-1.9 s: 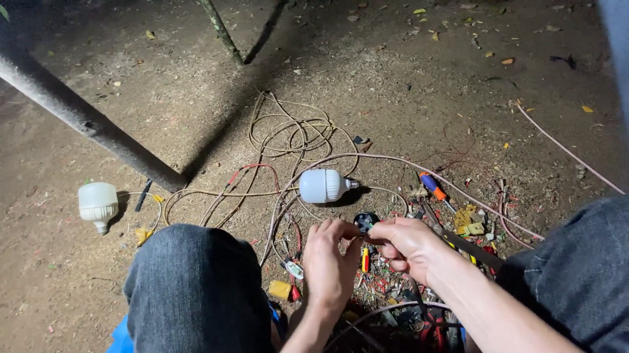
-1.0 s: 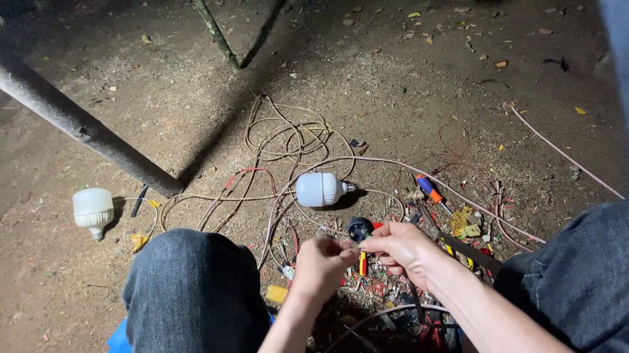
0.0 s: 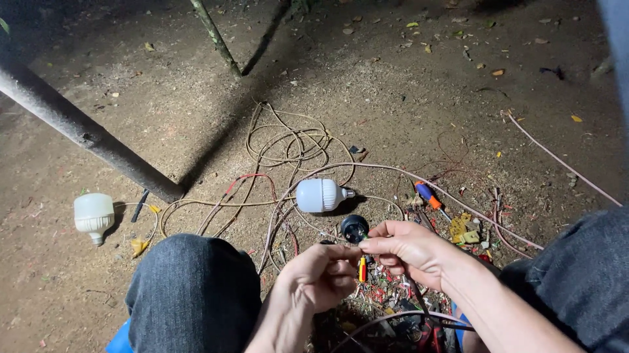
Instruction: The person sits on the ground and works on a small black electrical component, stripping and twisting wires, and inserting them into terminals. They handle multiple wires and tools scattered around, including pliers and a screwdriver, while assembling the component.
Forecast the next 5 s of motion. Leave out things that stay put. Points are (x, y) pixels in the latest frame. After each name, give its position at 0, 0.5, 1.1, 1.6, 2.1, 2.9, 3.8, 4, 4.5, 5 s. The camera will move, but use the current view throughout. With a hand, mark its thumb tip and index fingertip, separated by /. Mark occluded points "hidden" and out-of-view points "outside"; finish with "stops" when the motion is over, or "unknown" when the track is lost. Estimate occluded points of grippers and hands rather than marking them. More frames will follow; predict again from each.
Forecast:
round black electrical socket: (355, 228) (366, 229) (358, 229) (366, 227) (359, 231) (348, 203) (349, 205) stops
long pink electrical cable: (417, 294) (415, 293) (414, 295) (417, 295) (413, 295) (407, 279) (414, 310) (414, 311) (437, 289) (429, 288)
left hand: (351, 251)/(355, 249) (359, 253)/(359, 230) (349, 250)/(350, 250) (362, 251)/(358, 244) (349, 248)/(356, 256) (329, 208)/(328, 208) (359, 217)/(353, 208) (360, 217)/(358, 211) (359, 216)/(359, 213) (360, 218)/(357, 197)
right hand: (367, 247)/(370, 245) (378, 242)/(376, 239) (367, 244)/(370, 245) (372, 240)/(378, 240) (367, 244)/(371, 245) (362, 205)/(363, 215) (358, 208)/(352, 204) (358, 212)/(355, 209) (352, 209)/(351, 209) (358, 208)/(362, 211)

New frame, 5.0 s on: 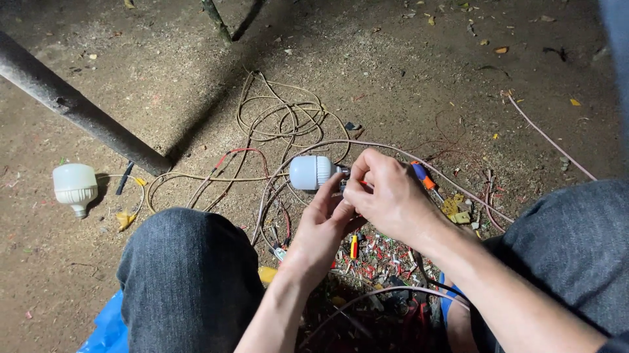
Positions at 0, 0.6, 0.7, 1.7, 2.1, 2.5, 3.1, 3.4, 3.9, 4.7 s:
round black electrical socket: (344, 186) (344, 193) (344, 193) (343, 196) (345, 198) (344, 201) (342, 200) (341, 206) (335, 217) (344, 216)
long pink electrical cable: (421, 267) (417, 265) (417, 265) (414, 260) (415, 259) (405, 250) (396, 248) (397, 253) (401, 292) (394, 288)
left hand: (354, 196)/(351, 174) (352, 201)/(352, 181) (352, 202)/(351, 181) (355, 203)/(341, 181) (359, 208)/(341, 186) (359, 212)/(340, 189) (355, 210)/(338, 186) (353, 217)/(340, 190) (346, 229)/(338, 202) (354, 228)/(342, 208)
right hand: (353, 185)/(356, 188) (349, 192)/(356, 194) (349, 192)/(356, 194) (355, 196)/(357, 195) (354, 198)/(358, 197) (358, 202)/(357, 200) (364, 202)/(357, 188) (366, 208)/(362, 196) (357, 220)/(348, 213) (361, 216)/(358, 214)

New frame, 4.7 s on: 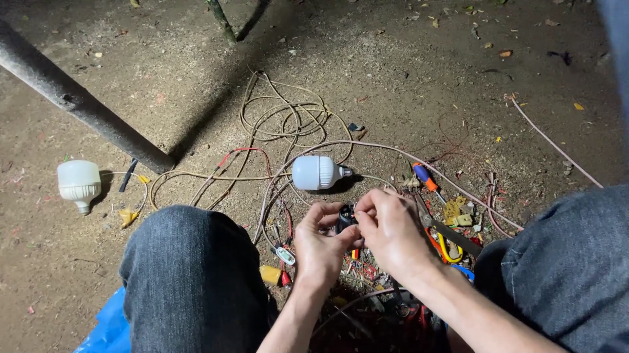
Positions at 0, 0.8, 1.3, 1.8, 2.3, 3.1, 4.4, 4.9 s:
round black electrical socket: (346, 218) (347, 215) (346, 209) (343, 205) (347, 210) (350, 214) stops
long pink electrical cable: (396, 290) (375, 295) (394, 278) (388, 264) (390, 267) (388, 267) (381, 269) (381, 271)
left hand: (356, 230)/(345, 209) (349, 221)/(344, 208) (339, 214)/(335, 198) (342, 216)/(337, 192) (348, 221)/(344, 197) (341, 226)/(341, 201) (335, 219)/(340, 198) (342, 223)/(345, 201)
right hand: (363, 217)/(361, 215) (361, 216)/(358, 216) (363, 212)/(362, 203) (360, 211)/(354, 216) (362, 217)/(363, 222) (356, 224)/(360, 229) (359, 221)/(348, 220) (361, 221)/(353, 222)

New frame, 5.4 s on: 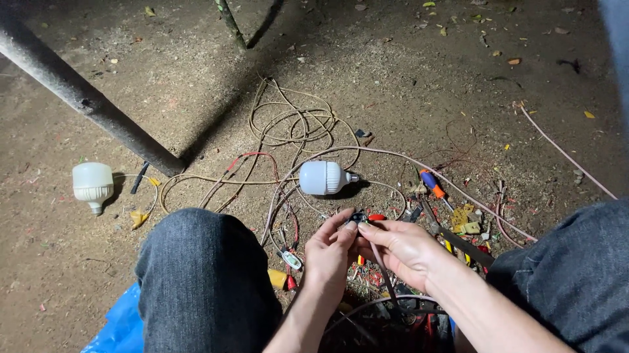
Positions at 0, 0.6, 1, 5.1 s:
round black electrical socket: (358, 220) (354, 221) (356, 223) (390, 225)
long pink electrical cable: (386, 277) (398, 288) (396, 291) (415, 283)
right hand: (367, 228)/(359, 229) (366, 228)/(365, 242) (367, 232)/(364, 242) (400, 228)/(396, 231)

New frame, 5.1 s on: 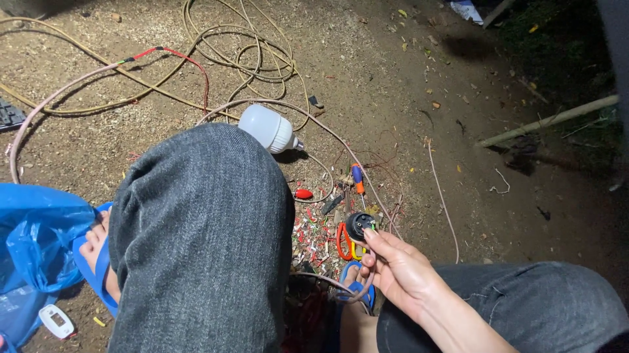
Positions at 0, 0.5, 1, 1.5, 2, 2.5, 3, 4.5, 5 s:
round black electrical socket: (361, 227) (360, 228) (349, 224) (370, 203) (389, 187) (363, 192) (369, 194) (357, 197) (347, 204)
long pink electrical cable: (366, 288) (360, 293) (357, 286) (370, 268) (379, 263) (361, 261) (360, 264) (348, 273) (327, 298)
right hand: (372, 235)/(361, 234) (370, 237)/(362, 237) (355, 236)/(345, 232) (374, 214)/(362, 211) (391, 193)/(380, 199) (367, 199)/(355, 202) (362, 201)/(350, 203) (352, 213)/(347, 202) (346, 217)/(338, 212)

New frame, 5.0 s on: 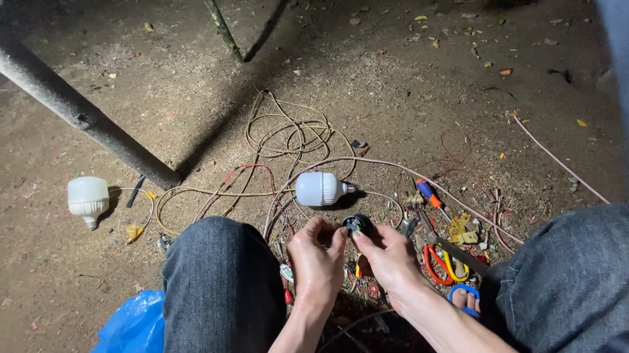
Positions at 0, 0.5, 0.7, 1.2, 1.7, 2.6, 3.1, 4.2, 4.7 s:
long pink electrical cable: (371, 315) (372, 310) (371, 310) (374, 310) (374, 309) (373, 307) (373, 301) (373, 307) (372, 307)
left hand: (342, 234)/(341, 231) (340, 235)/(341, 227) (339, 237)/(342, 228) (341, 219)/(339, 219) (345, 222)/(342, 220) (348, 234)/(347, 231) (346, 239)/(350, 228) stops
right hand: (359, 238)/(359, 235) (357, 238)/(356, 238) (357, 239)/(356, 237) (356, 225)/(363, 228) (354, 227)/(360, 227) (363, 242)/(369, 235) (365, 240)/(371, 237) (363, 242)/(358, 253) (362, 242)/(355, 252)

